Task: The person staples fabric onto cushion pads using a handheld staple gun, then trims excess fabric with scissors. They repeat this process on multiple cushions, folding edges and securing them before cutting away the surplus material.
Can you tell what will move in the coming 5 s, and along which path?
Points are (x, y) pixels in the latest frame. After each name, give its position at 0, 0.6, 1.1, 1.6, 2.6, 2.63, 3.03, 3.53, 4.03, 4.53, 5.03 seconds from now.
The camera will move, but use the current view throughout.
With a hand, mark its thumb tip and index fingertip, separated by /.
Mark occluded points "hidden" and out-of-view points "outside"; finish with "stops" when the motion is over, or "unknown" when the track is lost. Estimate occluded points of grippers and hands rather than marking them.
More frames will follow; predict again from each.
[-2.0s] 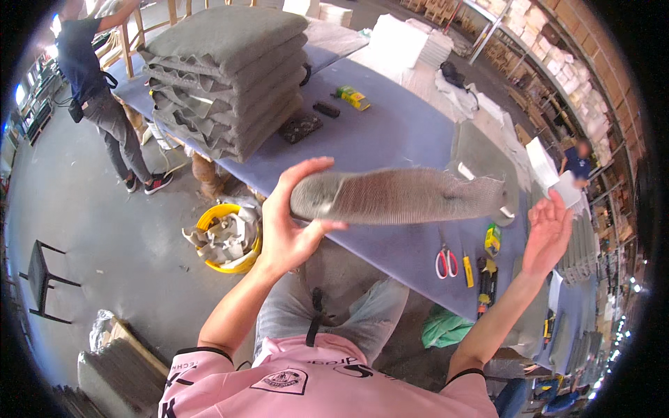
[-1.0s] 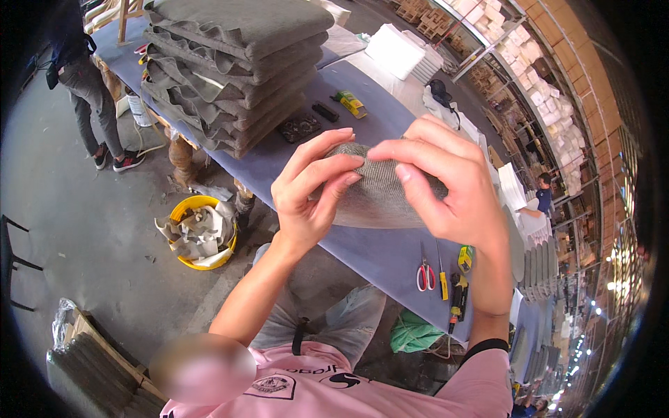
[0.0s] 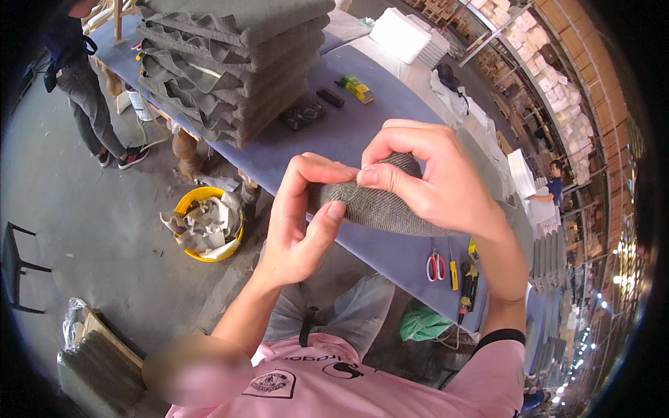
grey fabric-covered cushion pad: (382, 201) (363, 234) (353, 167) (382, 170) (356, 204) (357, 208) (354, 230) (358, 231) (365, 213) (369, 207) (375, 177)
yellow-handled screwdriver: (453, 263) (453, 263) (453, 263) (453, 263) (453, 263) (453, 263) (499, 243) (563, 238) (561, 225) (538, 223) (476, 263)
yellow and black staple gun: (467, 285) (467, 285) (467, 285) (467, 285) (467, 285) (467, 285) (467, 285) (467, 285) (467, 285) (471, 293) (474, 300)
left hand: (345, 207)/(343, 177) (300, 312)/(296, 226) (527, 246)/(510, 224) (505, 216)/(486, 202) (472, 237)/(471, 225) (473, 241)/(472, 229) (465, 253)/(467, 239) (470, 256)/(468, 240) (475, 243)/(469, 225) (471, 240)/(461, 220) (493, 190)/(482, 164)
right hand: (363, 178)/(375, 169) (321, 293)/(347, 290) (487, 241)/(481, 219) (485, 217)/(474, 218) (450, 246)/(456, 249) (454, 249)/(463, 251) (502, 236)/(497, 234) (571, 236)/(563, 228) (559, 222)/(559, 211) (519, 223)/(518, 212) (461, 277)/(477, 273)

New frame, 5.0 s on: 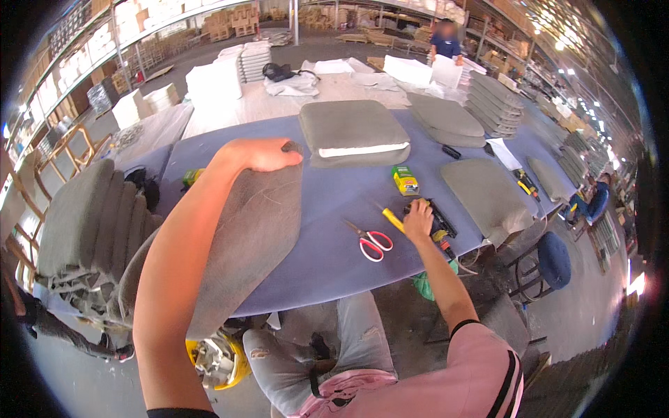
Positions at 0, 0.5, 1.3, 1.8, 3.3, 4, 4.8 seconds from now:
grey fabric-covered cushion pad: (238, 242) (226, 250) (230, 254) (209, 265) (258, 271) (250, 275) (248, 276)
yellow and black staple gun: (433, 223) (409, 209) (332, 201) (316, 203) (407, 231) (407, 231) (403, 238)
left hand: (302, 160)/(284, 144) (291, 181)/(273, 154) (282, 186)/(279, 165) (262, 197)/(261, 165) (313, 394)/(310, 381) (305, 320)/(294, 306) (291, 315)/(284, 322)
right hand: (405, 215)/(414, 197) (397, 213)/(403, 195) (310, 215)/(315, 174) (299, 230)/(300, 193) (373, 321)/(369, 318) (305, 304)/(312, 315) (401, 248)/(402, 235)

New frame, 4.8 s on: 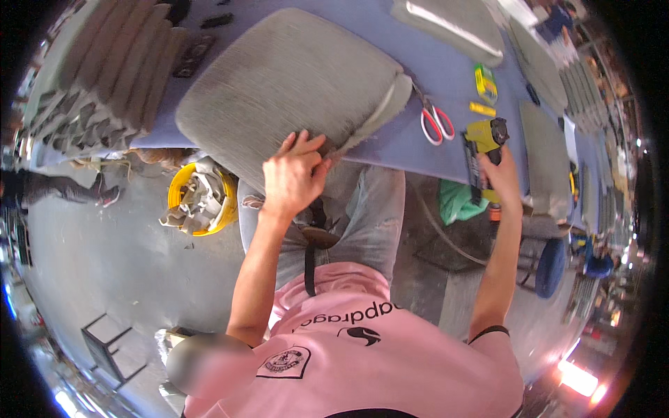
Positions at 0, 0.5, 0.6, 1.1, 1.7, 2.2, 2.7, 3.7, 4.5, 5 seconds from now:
grey fabric-covered cushion pad: (293, 94) (304, 90) (303, 92) (287, 91) (286, 91) (286, 91) (285, 89) (272, 98) stops
yellow and black staple gun: (484, 148) (358, 201) (358, 202) (380, 174) (470, 124) (473, 127) (478, 132) (476, 130) (486, 147) (486, 147)
left hand: (326, 162)/(313, 167) (324, 161)/(312, 168) (326, 162)/(313, 168) (341, 167)/(329, 160) (339, 175)/(329, 152) (338, 177)/(329, 159) (340, 180)/(329, 161) (243, 197)/(238, 198) (340, 165)/(333, 145) (345, 145)/(336, 133)
right hand: (478, 157)/(484, 145) (348, 223)/(360, 194) (348, 223)/(360, 195) (374, 186)/(379, 169) (462, 131)/(476, 126) (463, 136)/(477, 129) (467, 140)/(483, 129) (461, 148)/(470, 138) (356, 143)/(350, 156) (362, 142)/(360, 154)

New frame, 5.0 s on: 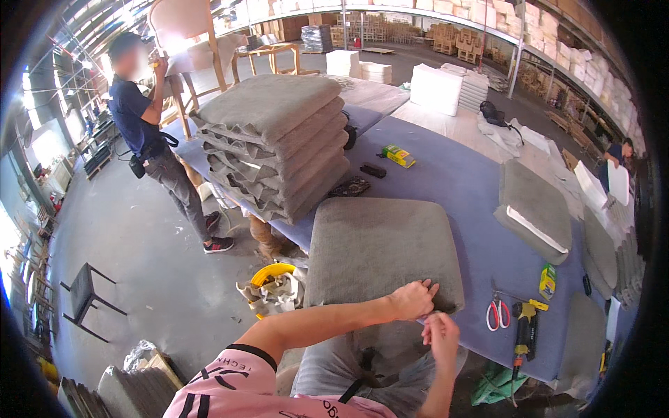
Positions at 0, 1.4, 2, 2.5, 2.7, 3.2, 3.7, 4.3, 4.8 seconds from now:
grey fabric-covered cushion pad: (384, 256) (387, 263) (390, 268) (394, 276) (390, 274) (393, 275) (390, 271) (385, 278) (386, 270)
yellow and black staple gun: (525, 331) (435, 339) (423, 343) (447, 372) (456, 358) (443, 350) (451, 349) stops
left hand: (423, 314)/(420, 303) (431, 305)/(414, 302) (431, 309)/(413, 306) (427, 327)/(427, 313) (443, 314)/(437, 306) (445, 314)/(436, 307) (433, 318)/(428, 312) (435, 318)/(427, 314) (426, 315)/(424, 311)
right hand: (437, 315)/(432, 323) (418, 351)/(429, 349) (399, 357)/(419, 349) (424, 377)/(434, 376) (431, 364)/(437, 362) (416, 364)/(435, 354) (430, 353)/(434, 354) (420, 359)/(430, 355) (426, 354)/(430, 356)

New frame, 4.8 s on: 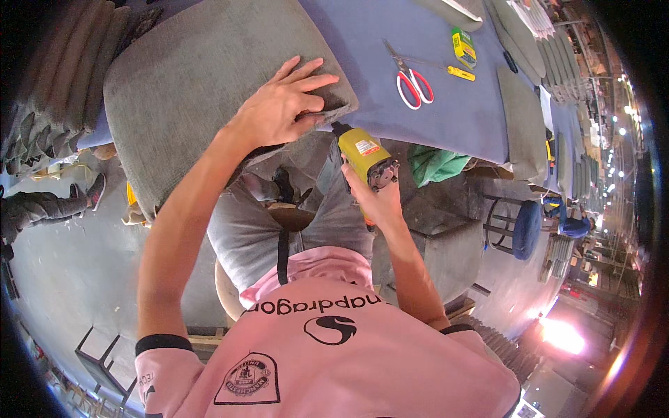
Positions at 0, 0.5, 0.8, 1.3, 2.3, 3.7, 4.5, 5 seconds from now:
grey fabric-covered cushion pad: (219, 89) (215, 102) (215, 94) (214, 100) (215, 90) (218, 84) (222, 96) (222, 93)
yellow and black staple gun: (366, 156) (357, 150) (362, 158) (357, 155) (358, 161) (339, 151) (327, 161) (326, 163)
left hand: (311, 118)/(306, 115) (321, 113)/(307, 111) (310, 118)/(302, 115) (313, 119)/(305, 116) (319, 100)/(307, 96) (293, 133)/(273, 127) (289, 136)/(270, 132) (283, 136)/(266, 129)
right hand: (340, 169)/(346, 166) (332, 171)/(341, 164) (338, 173)/(339, 166) (332, 171)/(343, 165) (335, 175)/(340, 169) (318, 168)/(328, 158) (305, 179)/(324, 166) (302, 179)/(313, 169)

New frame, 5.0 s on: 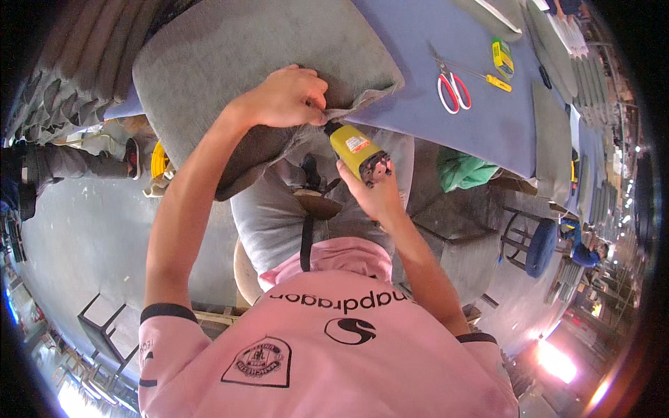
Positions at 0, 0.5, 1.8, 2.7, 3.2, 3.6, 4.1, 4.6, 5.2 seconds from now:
grey fabric-covered cushion pad: (261, 73) (260, 69) (269, 58) (280, 58) (279, 54) (281, 60) (275, 63) (279, 62) (276, 69)
yellow and black staple gun: (360, 153) (349, 155) (367, 170) (362, 149) (363, 148) (358, 155) (358, 157) (356, 157) (350, 158)
left hand: (320, 121)/(303, 113) (314, 124)/(296, 115) (329, 104)/(307, 104) (330, 113)/(311, 108) (320, 121)/(298, 113) (324, 120)/(301, 116) (316, 118)/(294, 111) (320, 123)/(298, 116) (317, 128)/(296, 123)
right hand: (335, 166)/(346, 158) (329, 176)/(340, 162) (346, 189)/(356, 175) (351, 168)/(361, 142) (348, 174)/(362, 149) (340, 180)/(355, 146) (343, 184)/(354, 160) (340, 180)/(347, 159) (335, 186)/(341, 170)

